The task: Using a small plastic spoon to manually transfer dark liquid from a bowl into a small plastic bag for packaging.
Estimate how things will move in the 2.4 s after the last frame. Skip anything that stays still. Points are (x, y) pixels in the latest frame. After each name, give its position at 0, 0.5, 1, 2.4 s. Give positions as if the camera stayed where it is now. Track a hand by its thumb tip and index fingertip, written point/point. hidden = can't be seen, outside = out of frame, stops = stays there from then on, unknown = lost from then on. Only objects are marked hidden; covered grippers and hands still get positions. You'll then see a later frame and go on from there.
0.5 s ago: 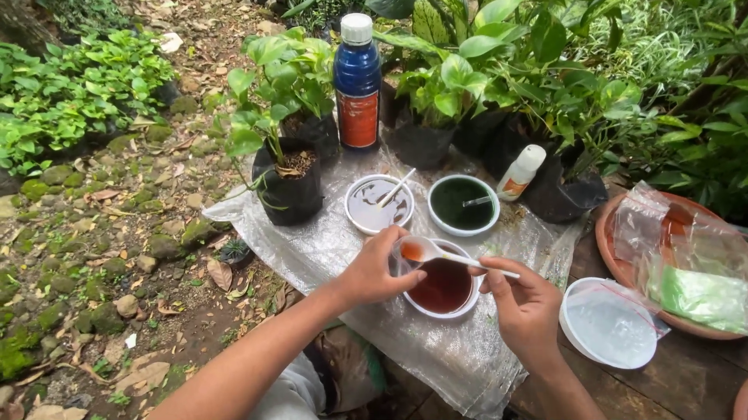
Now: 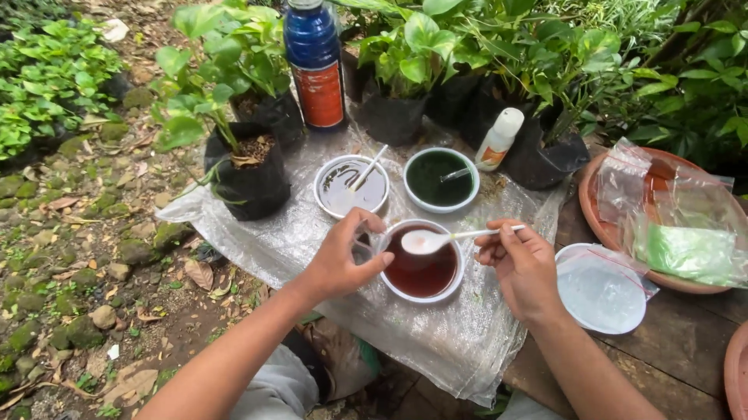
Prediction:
right hand: (504, 226)/(490, 225) (493, 237)/(480, 235) (488, 239)/(476, 234) (501, 234)/(487, 227)

